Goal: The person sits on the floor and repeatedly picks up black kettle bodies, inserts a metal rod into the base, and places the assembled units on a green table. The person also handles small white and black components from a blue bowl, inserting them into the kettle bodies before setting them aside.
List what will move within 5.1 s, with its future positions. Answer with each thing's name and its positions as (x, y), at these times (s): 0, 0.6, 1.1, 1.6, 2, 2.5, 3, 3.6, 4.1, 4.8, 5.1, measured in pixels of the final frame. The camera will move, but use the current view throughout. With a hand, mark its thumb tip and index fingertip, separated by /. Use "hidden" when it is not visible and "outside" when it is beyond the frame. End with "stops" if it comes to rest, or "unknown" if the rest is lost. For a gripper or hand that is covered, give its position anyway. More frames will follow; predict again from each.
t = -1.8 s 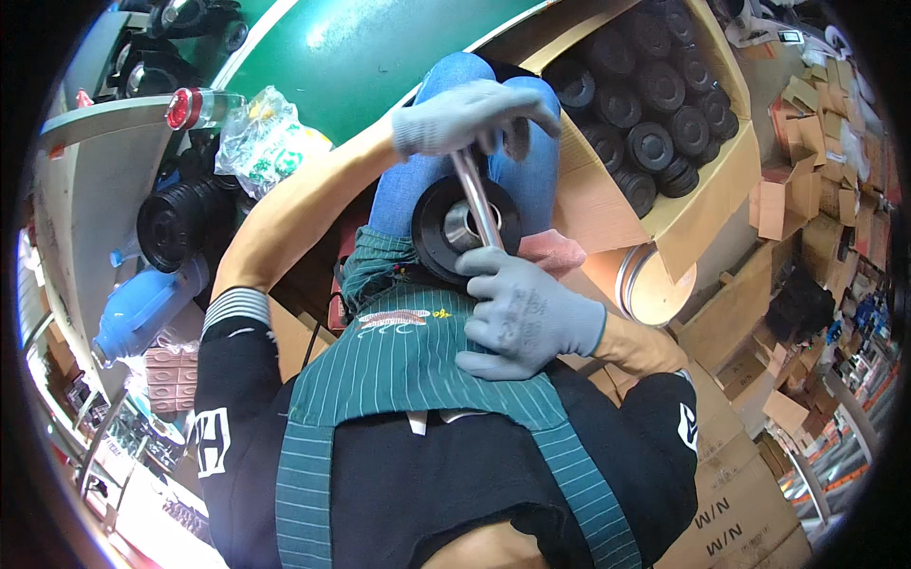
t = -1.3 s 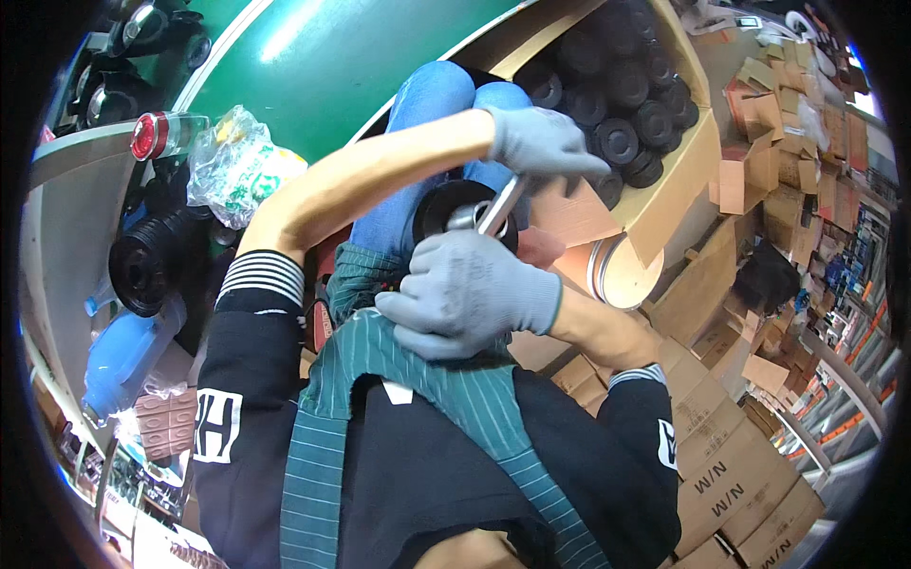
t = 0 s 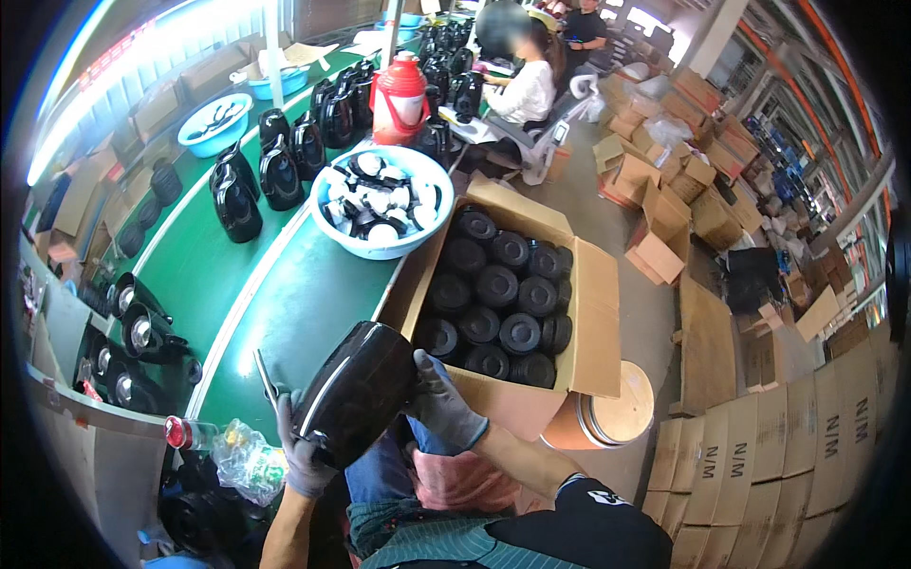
glossy black kettle body: (356, 391) (203, 255) (218, 232) stops
glossy black kettle body: (154, 337) (154, 337) (154, 337) (163, 336) (198, 300) (360, 353) (405, 385) (346, 414) (316, 422) (337, 404) (344, 415)
small white and black stopper: hidden hidden hidden hidden hidden hidden hidden hidden hidden (433, 265) (433, 198)
left hand: (341, 436)/(316, 429) (208, 263)/(190, 250) (187, 301)/(164, 282) (156, 346)/(149, 333) (184, 335)/(185, 317) (323, 396)/(344, 379) (314, 417)/(301, 389) (293, 419)/(315, 402) (305, 420)/(324, 407) (315, 427)/(332, 409) (326, 439)/(344, 419)
right hand: (420, 356)/(389, 359) (395, 358)/(365, 374) (395, 362)/(365, 379) (421, 231)/(413, 253) (391, 257)/(393, 273) (394, 394)/(390, 370) (438, 437)/(450, 418) (408, 439)/(408, 419) (370, 226)/(412, 196) (431, 263)/(430, 250) (423, 202)/(434, 194)

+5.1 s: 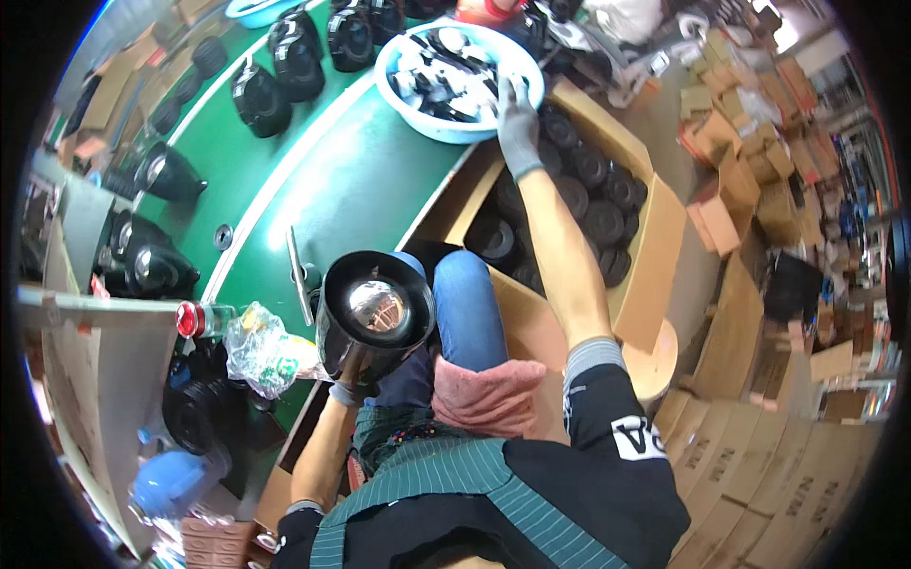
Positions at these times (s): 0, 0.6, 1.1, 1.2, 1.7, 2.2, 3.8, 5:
metal T-handle wrench: (302, 276) (302, 276) (302, 276) (302, 276) (302, 276) (302, 276) (302, 276) (383, 295)
glossy black kettle body: (373, 313) (381, 324) (400, 331) (400, 342) (402, 373) (391, 379) (378, 409) (426, 402)
round black base cap: hidden (487, 248) (443, 302) (450, 314) (462, 346) (471, 322) (467, 364) (432, 354)
left hand: (348, 337)/(372, 316) (367, 348)/(380, 335) (379, 347)/(384, 324) (380, 349)/(386, 325) (380, 354)/(387, 327) (350, 360)/(332, 324) (296, 350)/(338, 327) (371, 321)/(370, 279)
right hand: (504, 90)/(516, 84) (482, 264)/(483, 231) (470, 350)/(456, 310) (471, 359)/(459, 319) (482, 395)/(470, 367) (480, 356)/(480, 311) (472, 399)/(457, 308) (478, 305)/(449, 286)

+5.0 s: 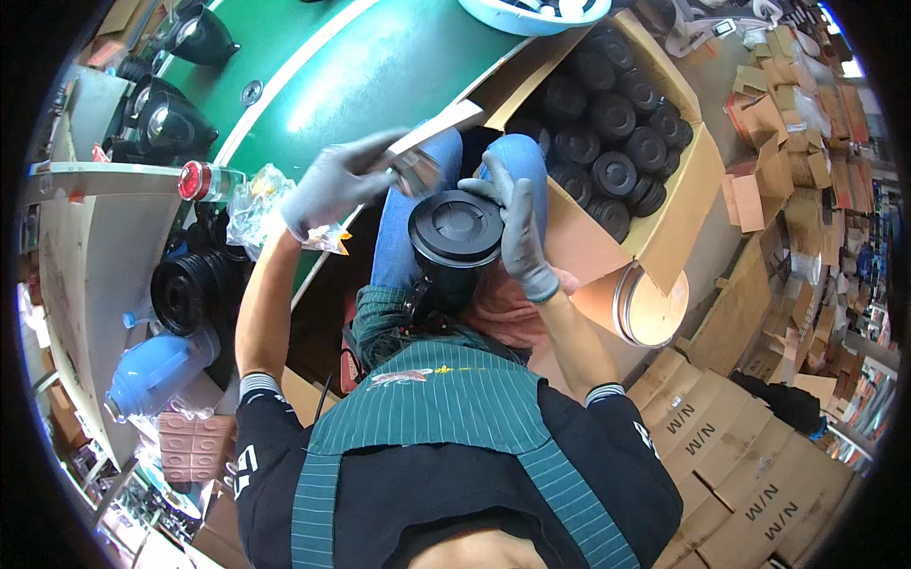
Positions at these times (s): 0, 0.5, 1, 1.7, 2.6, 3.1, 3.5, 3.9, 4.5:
metal T-handle wrench: (416, 154) (478, 230) (476, 220) (485, 241) (477, 153) (458, 188) (451, 216) (452, 243) (468, 224)
glossy black kettle body: (453, 263) (485, 262) (485, 262) (485, 262) (491, 289) (454, 270) stops
round black base cap: (457, 228) (480, 261) (485, 249) (474, 270) (493, 264) (452, 229) (460, 256) (452, 264) (461, 255)
left hand: (397, 179)/(403, 137) (455, 259)/(470, 202) (486, 257)/(482, 185) (498, 222)/(504, 203) (464, 174)/(469, 162) (443, 197)/(444, 178) (444, 248)/(425, 207) (419, 163)/(450, 187) (523, 183)/(516, 185)
right hand: (519, 179)/(487, 159) (521, 150)/(490, 130) (451, 179)/(471, 178) (570, 288)/(537, 245) (482, 321)/(524, 272) (581, 183)/(547, 156) (490, 145)/(456, 132) (540, 264)/(530, 293) (435, 341)/(429, 330)

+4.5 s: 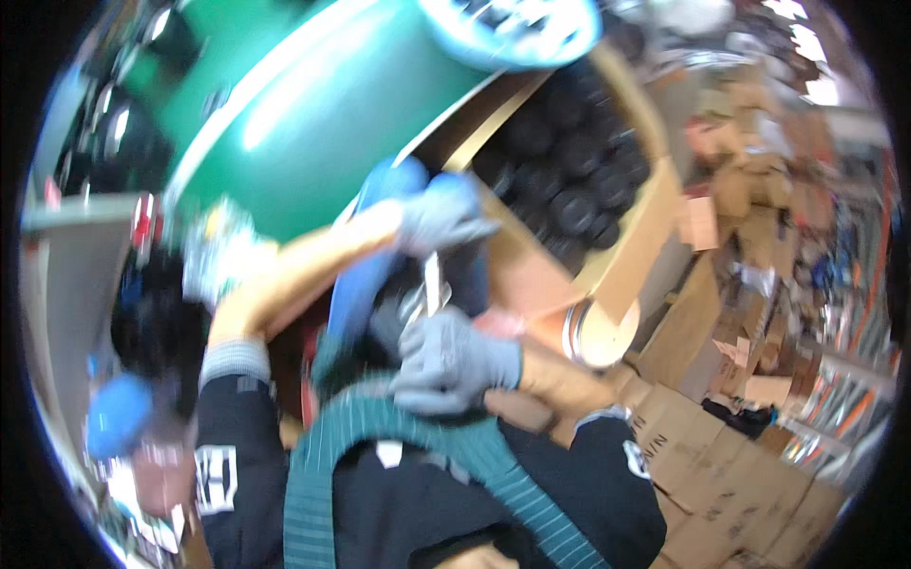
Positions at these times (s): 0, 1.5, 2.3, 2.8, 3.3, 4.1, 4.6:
metal T-handle wrench: (433, 284) (281, 159) stops
glossy black kettle body: (416, 313) (367, 180) outside stops
glossy black kettle body: (168, 40) (168, 40) (168, 40) (171, 38) (271, 86) (412, 285) (374, 254)
round black base cap: (423, 306) (436, 150) hidden hidden hidden hidden hidden
left hand: (487, 232)/(479, 230) (329, 242)/(314, 212) outside (174, 55)/(166, 40) (219, 132)/(228, 108) (352, 282)/(341, 232) (369, 276)/(373, 251)
right hand: (403, 400)/(396, 388) (459, 146)/(410, 147) (442, 145)/(398, 151) (443, 142)/(401, 146) (364, 178)/(366, 95) (465, 333)/(480, 284) (513, 159)/(528, 148)

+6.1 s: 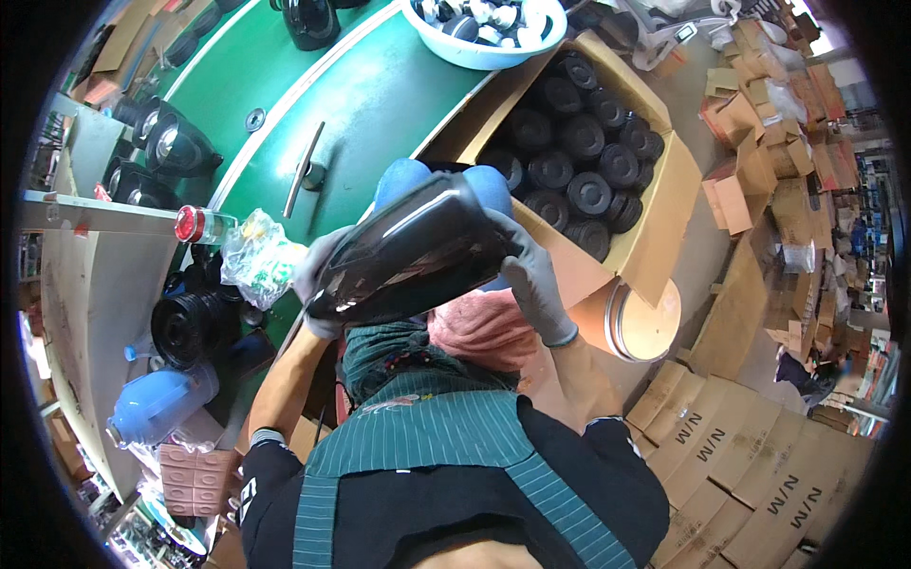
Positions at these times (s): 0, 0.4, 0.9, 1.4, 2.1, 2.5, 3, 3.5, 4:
metal T-handle wrench: (306, 171) (306, 171) (306, 171) (306, 171) (306, 171) (336, 154) (442, 240) (442, 266) (429, 277)
glossy black kettle body: (406, 253) (399, 260) (403, 257) (403, 260) (461, 258) (433, 281) (442, 302) stops
round black base cap: (484, 222) (485, 247) (491, 248) (493, 247) (478, 206) (436, 259) (448, 271) (438, 281) (432, 289)
left hand: (348, 259)/(347, 234) (339, 265)/(345, 234) (352, 252)/(358, 224) (346, 260)/(357, 230) (381, 270)/(394, 237) (339, 172)/(333, 153) (462, 292)/(425, 228) (427, 269)/(408, 213) (395, 242)/(380, 198)
right hand: (487, 263)/(487, 208) (494, 328)/(491, 204) (508, 269)/(490, 209) (504, 281)/(492, 197) (466, 241)/(456, 200) (505, 205)/(462, 178) (452, 183)/(418, 184) (480, 217)/(450, 212) (491, 248)/(457, 247)

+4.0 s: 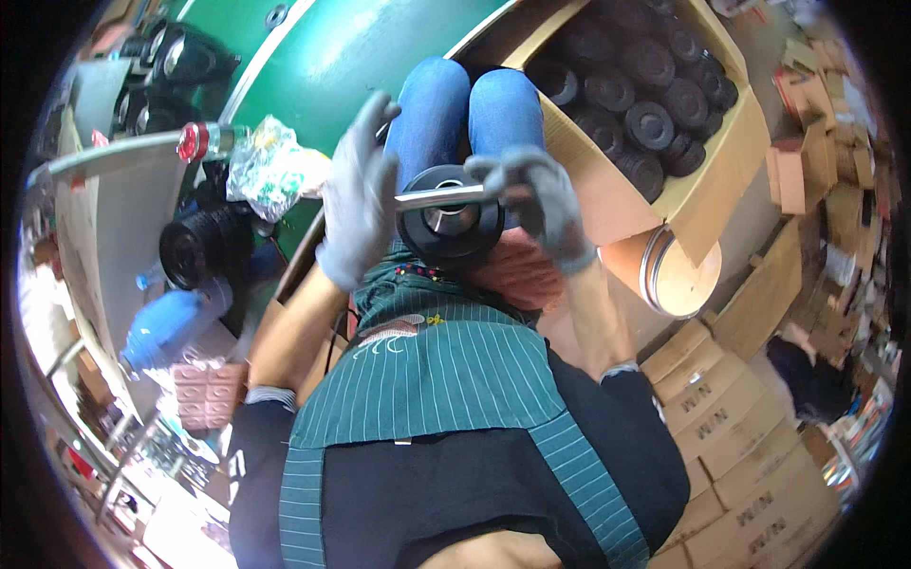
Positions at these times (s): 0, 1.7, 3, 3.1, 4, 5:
metal T-handle wrench: (447, 201) (345, 85) stops
glossy black kettle body: (450, 236) (459, 233) outside outside outside outside
glossy black kettle body: (192, 60) (192, 60) (192, 60) (192, 60) (220, 19) (424, 157)
left hand: (407, 156)/(395, 103) (353, 105)/(337, 84) outside outside (212, 64)/(207, 44) (373, 151)/(384, 124)
right hand: (529, 173)/(487, 166) (456, 267)/(476, 185) (480, 96)/(442, 99) (483, 99)/(445, 102) (409, 87)/(401, 55) (508, 241)/(506, 190)

